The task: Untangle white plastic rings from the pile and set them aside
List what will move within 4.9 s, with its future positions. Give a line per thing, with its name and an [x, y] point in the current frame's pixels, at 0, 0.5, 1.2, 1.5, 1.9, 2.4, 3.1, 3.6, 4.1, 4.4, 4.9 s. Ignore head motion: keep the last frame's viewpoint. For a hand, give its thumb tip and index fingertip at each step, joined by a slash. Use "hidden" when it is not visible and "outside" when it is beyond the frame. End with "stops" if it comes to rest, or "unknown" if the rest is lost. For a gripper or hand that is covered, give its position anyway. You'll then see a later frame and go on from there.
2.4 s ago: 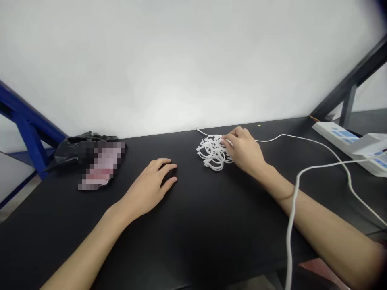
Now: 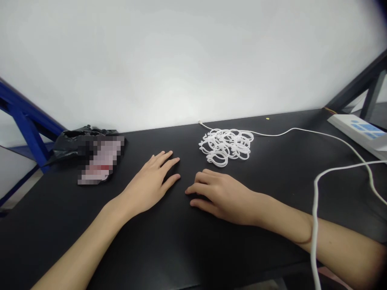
white plastic ring: [220, 160] [217, 160] [202, 178] [198, 186] [191, 181] [188, 186] [186, 189] [184, 186] [141, 158] [140, 159] [140, 161]
white plastic ring: hidden hidden hidden hidden hidden hidden hidden hidden hidden [217, 166] [189, 176]
right hand: [191, 204]/[187, 195] [215, 154]/[211, 147] [203, 171]/[207, 172] [201, 175]/[206, 176] [201, 176]/[200, 166] [200, 184]/[193, 179] [198, 184]/[193, 181] [198, 177]/[192, 166] [210, 167]/[217, 163] [212, 162]/[216, 165] [194, 180]/[198, 182]

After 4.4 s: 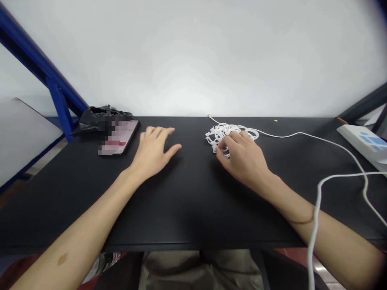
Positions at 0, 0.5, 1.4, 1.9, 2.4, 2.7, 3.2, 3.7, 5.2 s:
white plastic ring: [223, 151] [198, 153] [193, 160] [195, 155] [195, 156] [195, 157] [195, 158] [160, 134] [156, 131]
left hand: [179, 145]/[175, 131] [200, 162]/[199, 142] [189, 148]/[196, 166] [198, 163]/[200, 145] [199, 165]/[197, 148] [199, 166]/[196, 151] [200, 166]/[198, 151] [165, 138]/[160, 129] [203, 164]/[203, 148]
right hand: [218, 146]/[221, 150] [203, 156]/[206, 158] [207, 160]/[195, 154] [206, 158]/[199, 151] [206, 158]/[199, 153] [206, 159]/[199, 154] [206, 155]/[200, 154] [217, 150]/[221, 147] [207, 155]/[204, 148]

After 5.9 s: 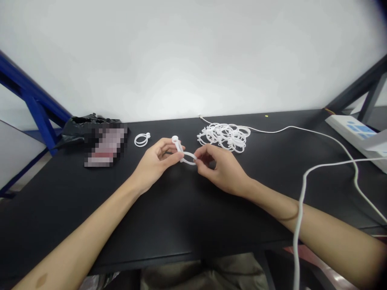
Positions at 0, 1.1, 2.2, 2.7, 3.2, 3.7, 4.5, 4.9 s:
white plastic ring: [178, 148] [177, 170] [187, 162] [145, 139] [151, 141] stops
white plastic ring: [189, 159] [198, 151] [198, 151] [201, 154] [189, 158] [188, 163] [188, 163] [184, 159]
left hand: [183, 153]/[181, 146] [173, 153]/[184, 182] [194, 168]/[192, 153] [151, 139]/[144, 127] [184, 153]/[184, 152] [184, 155]/[184, 155] [193, 173]/[191, 153] [188, 162]/[187, 150]
right hand: [197, 163]/[195, 162] [197, 171]/[189, 165] [198, 160]/[196, 160] [201, 161]/[201, 160] [195, 165]/[193, 168] [199, 159]/[191, 148] [197, 162]/[194, 161] [196, 160]/[192, 150]

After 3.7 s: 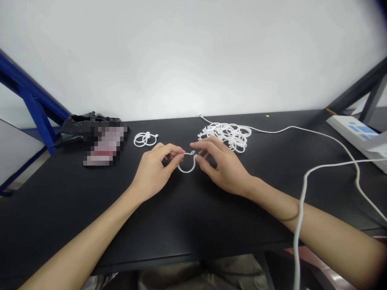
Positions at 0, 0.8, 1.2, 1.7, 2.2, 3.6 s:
white plastic ring: [186, 163] [186, 162] [182, 158] [146, 136] stops
white plastic ring: hidden hidden hidden hidden [205, 140] [187, 161]
left hand: [183, 155]/[183, 154] [192, 172]/[190, 153] [187, 162]/[186, 149] [152, 135]/[144, 126] [189, 164]/[191, 161] [188, 169]/[195, 154]
right hand: [198, 158]/[190, 147] [196, 161]/[193, 160] [195, 159]/[191, 149] [193, 167]/[189, 157] [208, 147]/[208, 143] [197, 160]/[187, 153]

